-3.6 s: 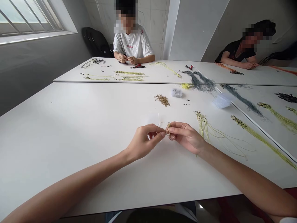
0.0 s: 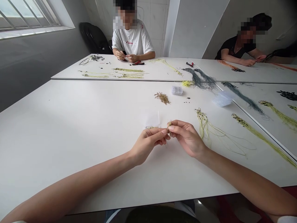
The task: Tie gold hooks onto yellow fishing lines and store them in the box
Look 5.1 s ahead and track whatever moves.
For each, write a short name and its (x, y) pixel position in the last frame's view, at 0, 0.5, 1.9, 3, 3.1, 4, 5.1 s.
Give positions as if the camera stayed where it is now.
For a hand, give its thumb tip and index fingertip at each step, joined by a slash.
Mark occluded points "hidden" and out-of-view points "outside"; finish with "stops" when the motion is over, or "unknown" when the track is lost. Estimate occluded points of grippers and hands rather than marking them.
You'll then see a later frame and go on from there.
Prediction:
coiled yellow fishing line with gold hooks: (169, 129) (168, 128) (174, 123) (168, 133) (167, 132) (168, 129) (167, 128)
left hand: (167, 131)/(171, 139) (169, 133)/(168, 144) (168, 135)/(165, 145) (163, 126)/(164, 133) (164, 127)/(166, 132) (168, 133)/(170, 140) (167, 133)/(166, 144)
right hand: (170, 128)/(170, 130) (170, 129)/(169, 131) (175, 121)/(176, 122) (168, 132)/(165, 134) (168, 131)/(166, 132) stops

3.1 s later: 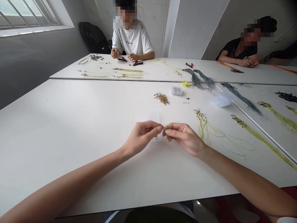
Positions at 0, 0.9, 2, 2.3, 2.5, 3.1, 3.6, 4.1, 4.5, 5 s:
left hand: (163, 128)/(165, 133) (167, 133)/(169, 141) (166, 133)/(165, 145) (165, 132)/(165, 144) (165, 131)/(165, 143) (164, 134)/(171, 141) (165, 132)/(166, 131) (164, 132)/(165, 139) (164, 132)/(164, 138) (160, 136)/(164, 129)
right hand: (167, 132)/(165, 133) (168, 130)/(167, 132) (167, 130)/(167, 132) (167, 130)/(165, 131) (168, 130)/(163, 128) (166, 133)/(165, 133) (167, 132)/(165, 134) (165, 137)/(162, 139) stops

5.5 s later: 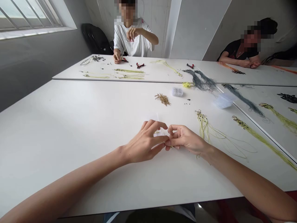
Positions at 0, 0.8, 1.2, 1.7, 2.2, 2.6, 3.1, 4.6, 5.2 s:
coiled yellow fishing line with gold hooks: (169, 143) (162, 150) (162, 141) (163, 134) (162, 136) (163, 137) stops
left hand: (164, 144)/(169, 145) (165, 152)/(167, 155) (162, 144)/(164, 146) (164, 135)/(164, 138) (163, 138)/(165, 140) (163, 137)/(163, 141) (162, 139)/(163, 143) stops
right hand: (166, 144)/(171, 137) (163, 153)/(164, 139) (163, 144)/(164, 141) (165, 139)/(162, 133) (168, 139)/(160, 136) (169, 139)/(163, 140) (166, 139)/(162, 142) stops

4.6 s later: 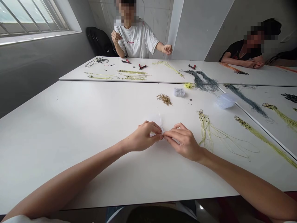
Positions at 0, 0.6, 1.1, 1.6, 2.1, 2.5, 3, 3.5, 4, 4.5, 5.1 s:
coiled yellow fishing line with gold hooks: (163, 136) (163, 136) (158, 133) (157, 135) stops
left hand: (163, 136)/(163, 142) (163, 136)/(164, 142) (156, 133)/(154, 141) (156, 135)/(152, 144) (154, 136)/(151, 144) (153, 136)/(149, 145) (152, 137)/(151, 143) (155, 135)/(151, 142) stops
right hand: (167, 137)/(163, 139) (167, 136)/(163, 139) (160, 142)/(157, 128) (160, 143)/(155, 133) (160, 137)/(157, 141) (159, 136)/(157, 141) (159, 137)/(157, 141) (160, 137)/(159, 142) (160, 138)/(158, 142) (158, 138)/(158, 142) (158, 138)/(156, 140)

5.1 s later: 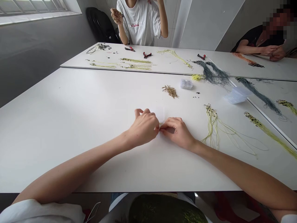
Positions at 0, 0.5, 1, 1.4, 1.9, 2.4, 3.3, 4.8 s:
coiled yellow fishing line with gold hooks: (160, 128) (160, 129) (160, 130) (160, 129) (159, 129) (159, 130) (154, 131) (158, 122)
left hand: (157, 129)/(157, 134) (159, 130)/(156, 134) (159, 131)/(159, 135) (159, 130)/(158, 133) (157, 130)/(158, 132) (158, 132)/(157, 132) (153, 120)/(153, 126) (166, 133)/(160, 125)
right hand: (163, 130)/(161, 132) (163, 130)/(161, 133) (163, 131)/(161, 135) (163, 131)/(162, 134) (162, 131)/(161, 135) (163, 132)/(161, 133) (164, 137)/(161, 137) (167, 126)/(162, 123)

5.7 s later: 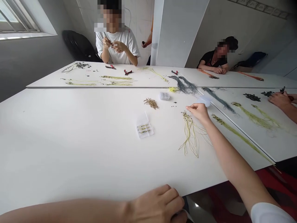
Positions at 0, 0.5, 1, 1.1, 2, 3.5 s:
loose yellow fishing line with gold hook: hidden (187, 123) (209, 106) (211, 106) (210, 100) (209, 103)
left hand: outside/(186, 215) (182, 219)/(180, 217) outside/(181, 218) outside/(185, 218) (190, 120)/(190, 121) (186, 118)/(185, 120)
right hand: (187, 107)/(189, 110) (183, 113)/(184, 114) (213, 90)/(212, 90) (221, 88)/(221, 88) (222, 86)/(221, 87) (215, 91)/(215, 92)

